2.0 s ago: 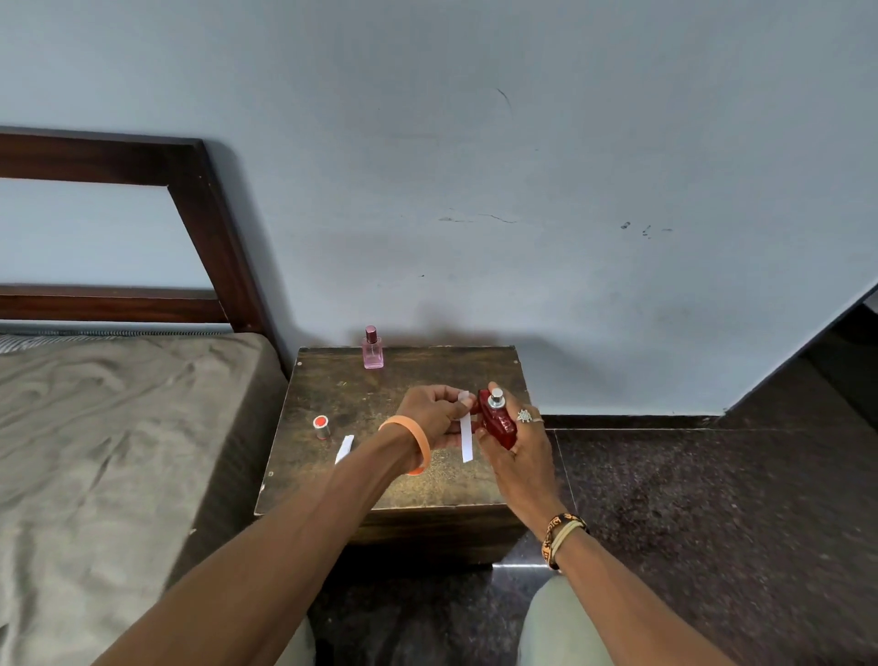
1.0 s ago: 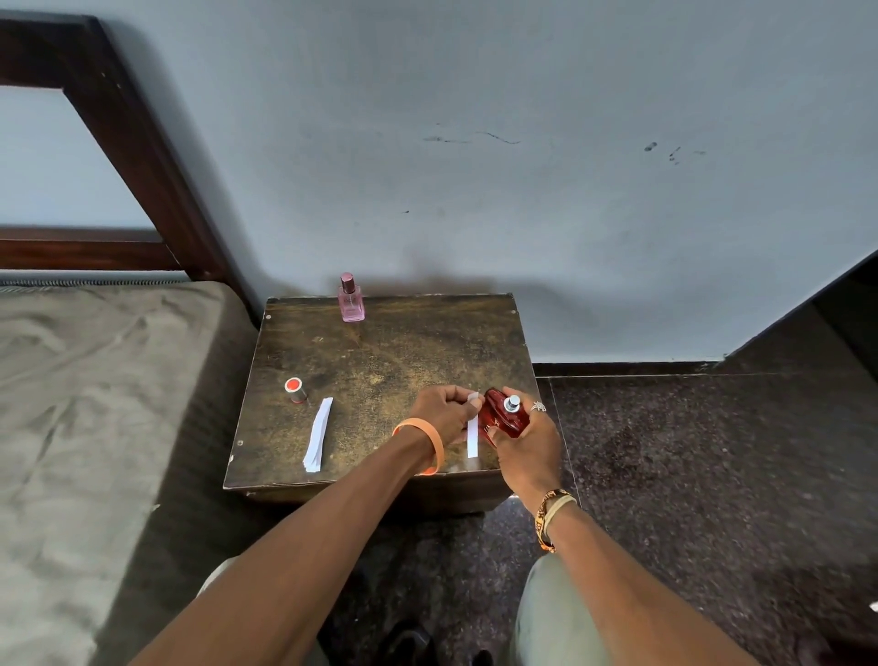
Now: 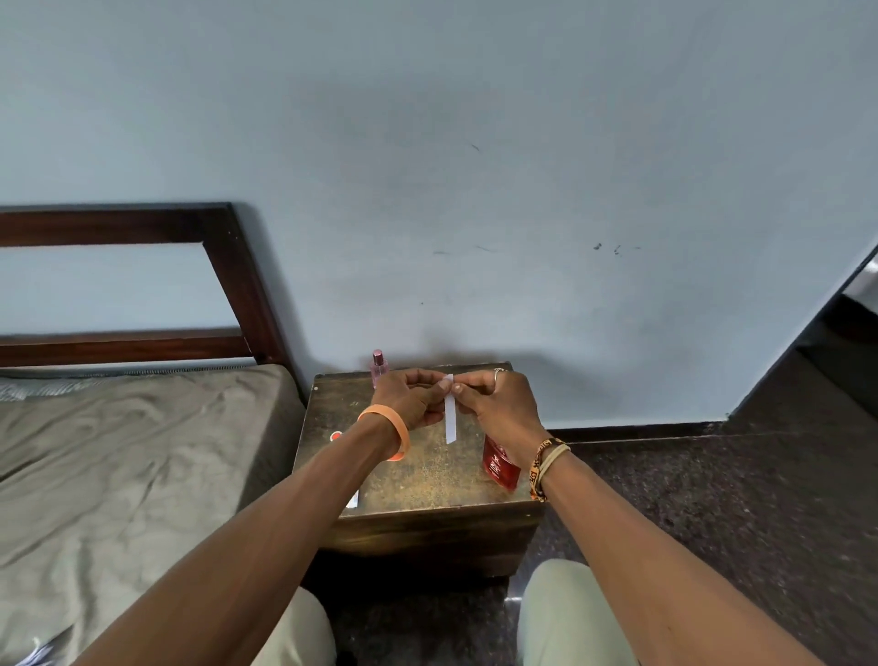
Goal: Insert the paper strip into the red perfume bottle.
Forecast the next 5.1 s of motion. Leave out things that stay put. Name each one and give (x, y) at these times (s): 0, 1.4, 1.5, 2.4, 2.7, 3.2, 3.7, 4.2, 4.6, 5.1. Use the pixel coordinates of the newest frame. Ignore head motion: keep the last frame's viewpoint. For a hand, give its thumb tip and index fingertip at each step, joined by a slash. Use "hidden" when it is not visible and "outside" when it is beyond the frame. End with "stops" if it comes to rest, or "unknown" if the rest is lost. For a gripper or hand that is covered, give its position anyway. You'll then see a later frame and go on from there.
single white paper strip: (450, 411) (470, 397) stops
silver and red perfume cap: (336, 437) (336, 437) (336, 437) (336, 437) (336, 437) (336, 437) (336, 437) (336, 437) (338, 439) (377, 410)
left hand: (450, 384)/(448, 383) (465, 390)/(467, 383) (465, 389)/(468, 384) (466, 393)/(470, 392) (462, 391)/(466, 382) (426, 388)/(430, 381) (336, 411)/(339, 401) (324, 452)/(318, 436) (336, 449)/(338, 433) (377, 426)/(376, 406)
right hand: (454, 386)/(450, 382) (464, 387)/(469, 384) (464, 386)/(467, 384) (476, 387)/(470, 384) (475, 389)/(472, 383) (471, 365)/(463, 365) (380, 401)/(372, 395) (344, 442)/(344, 422) (348, 442)/(327, 438) (370, 414)/(372, 400)

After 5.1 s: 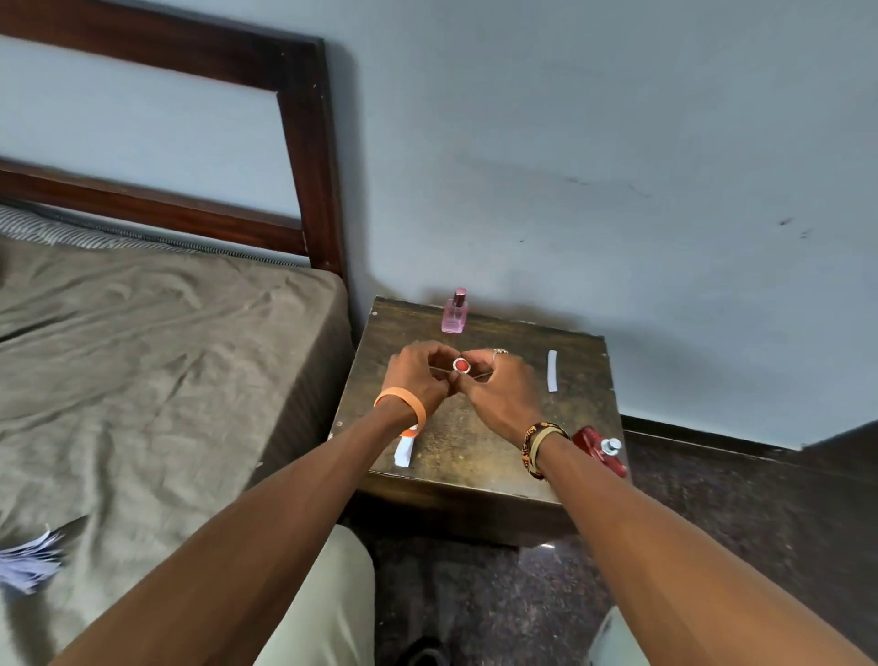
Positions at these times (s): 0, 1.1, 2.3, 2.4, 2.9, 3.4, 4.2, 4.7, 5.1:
red perfume bottle: (599, 452) (599, 452) (596, 472) stops
silver and red perfume cap: (461, 368) (654, 432) (615, 439) stops
left hand: (456, 387)/(460, 363) (640, 457)/(643, 427) (614, 456)/(626, 430) (613, 453)/(627, 430) (623, 441)/(633, 426) (621, 451)/(624, 416) (621, 452)/(629, 424) (626, 452)/(629, 421) (621, 446)/(630, 425)
right hand: (455, 374)/(458, 356) (644, 441)/(649, 415) (607, 469)/(624, 424) (599, 477)/(610, 439) (596, 467)/(603, 458) (598, 466)/(604, 463) (598, 465)/(601, 458) stops

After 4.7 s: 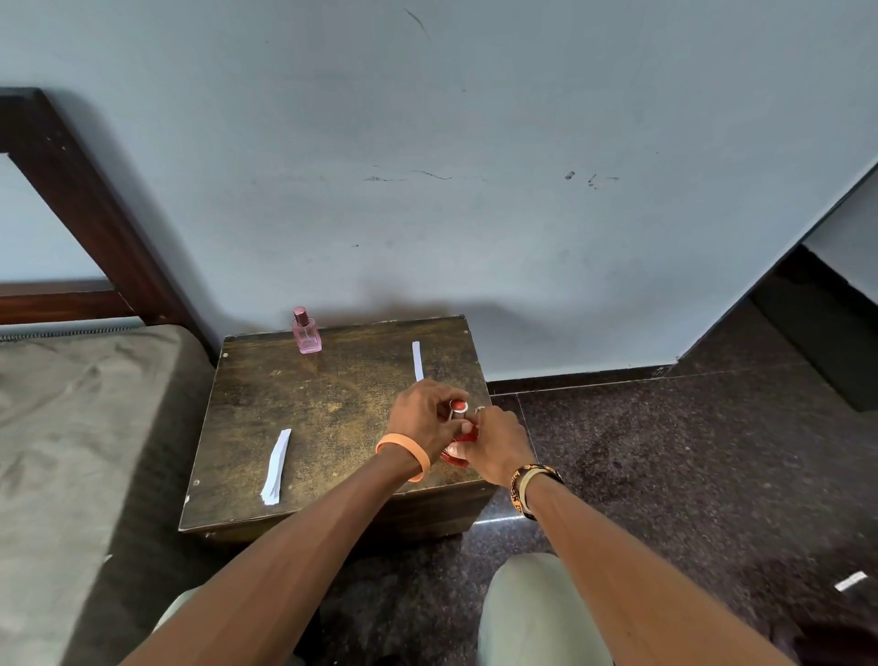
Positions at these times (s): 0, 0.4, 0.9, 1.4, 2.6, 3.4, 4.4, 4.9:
red perfume bottle: (460, 442) (459, 443) (459, 444) (459, 443) (453, 442) (447, 438) (434, 376) (419, 330)
silver and red perfume cap: (458, 408) (459, 410) (459, 414) (458, 415) (453, 414) (452, 416) (440, 352) (423, 305)
left hand: (468, 421)/(467, 392) (463, 417)/(468, 395) (460, 423)/(466, 403) (460, 416)/(469, 396) (459, 427)/(461, 407) (434, 440)/(433, 387) (419, 378)/(419, 357) (405, 331)/(400, 315)
right hand: (452, 442)/(457, 431) (451, 442)/(459, 430) (451, 442)/(456, 433) (455, 436)/(459, 427) (453, 440)/(455, 426) (445, 460)/(466, 411) (446, 385)/(448, 361) (428, 335)/(431, 316)

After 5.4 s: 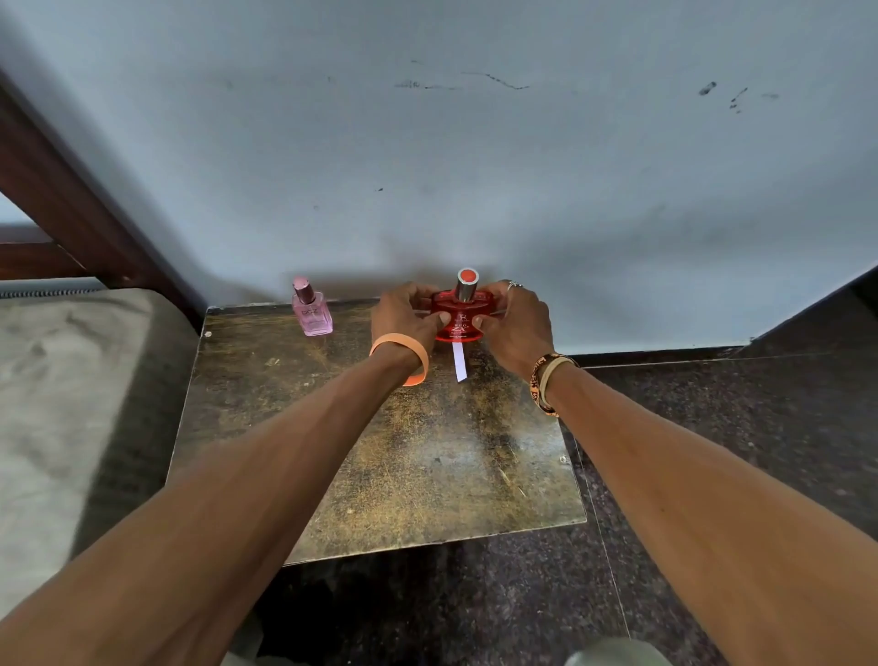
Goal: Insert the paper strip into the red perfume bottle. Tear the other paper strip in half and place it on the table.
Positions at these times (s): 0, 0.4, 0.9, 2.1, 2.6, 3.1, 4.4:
left hand: (447, 317)/(436, 295) (442, 321)/(432, 291) (423, 317)/(416, 287) (421, 497)/(428, 468) (357, 526)/(356, 510) (242, 506)/(235, 509) (290, 480)/(273, 474)
right hand: (475, 320)/(476, 296) (477, 322)/(477, 296) (501, 330)/(515, 285) (513, 536)/(528, 493) (435, 565)/(452, 530) (357, 558)/(375, 523) (303, 471)/(306, 468)

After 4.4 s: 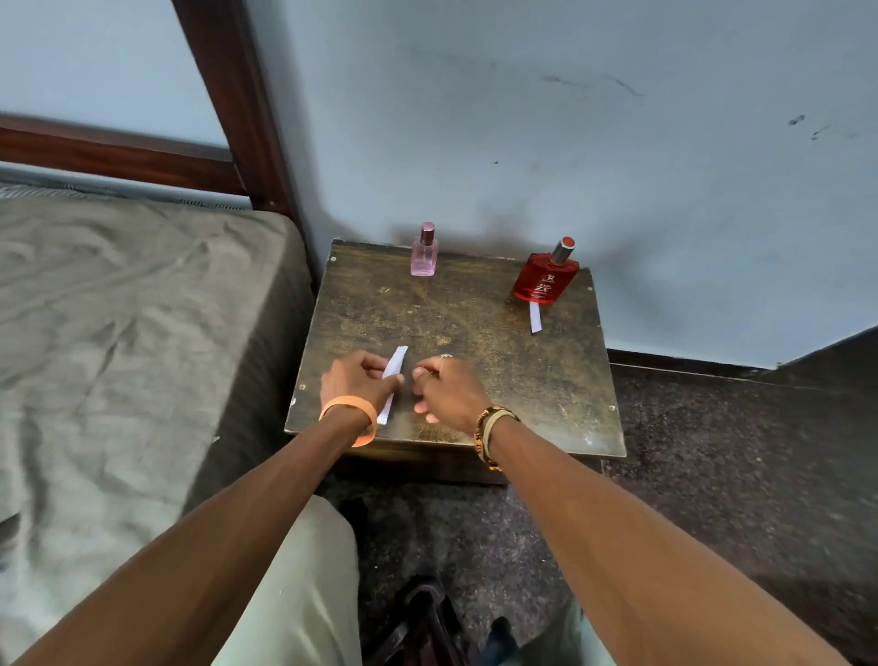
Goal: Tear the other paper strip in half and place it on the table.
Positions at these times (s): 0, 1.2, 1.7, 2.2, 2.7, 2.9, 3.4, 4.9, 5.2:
stack of white paper strips: (391, 382) (394, 389) (395, 389) (387, 388) (386, 387) (388, 386) (437, 375) (456, 359) (449, 340)
left hand: (402, 376)/(389, 369) (393, 378)/(385, 367) (409, 381)/(384, 372) (395, 387)/(386, 375) (391, 369)/(387, 366) (401, 383)/(385, 373) (427, 379)/(420, 356) (435, 324)/(433, 322) (437, 328)/(435, 330)
right hand: (416, 369)/(412, 371) (424, 365)/(411, 364) (416, 380)/(405, 370) (405, 383)/(396, 367) (412, 376)/(408, 357) (409, 376)/(398, 365) (416, 353)/(423, 366) (436, 330)/(440, 348) (433, 332)/(442, 346)

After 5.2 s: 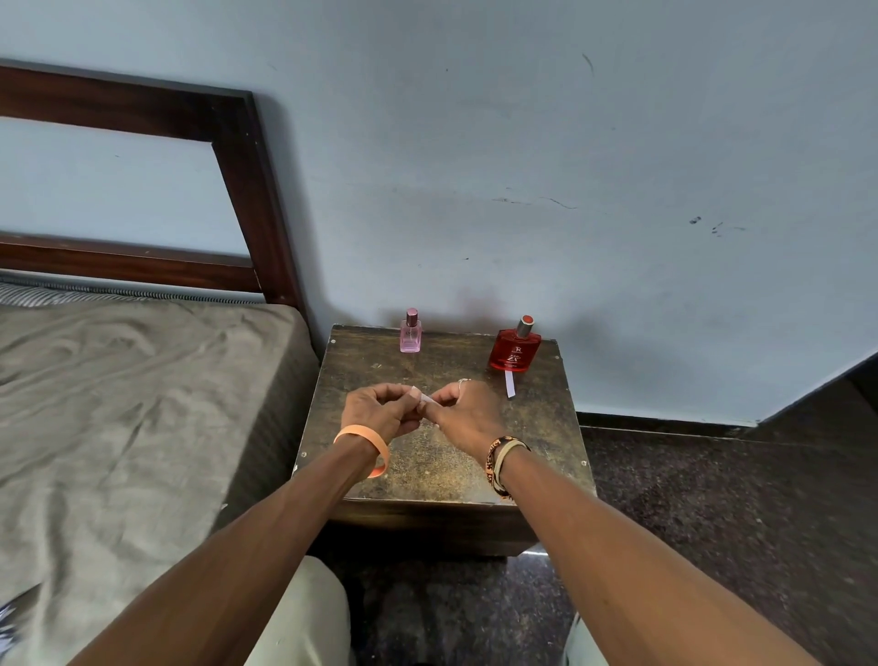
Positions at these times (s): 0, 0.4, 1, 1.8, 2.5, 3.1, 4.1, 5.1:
stack of white paper strips: (428, 404) (418, 400) (423, 411) (419, 400) (425, 427) stops

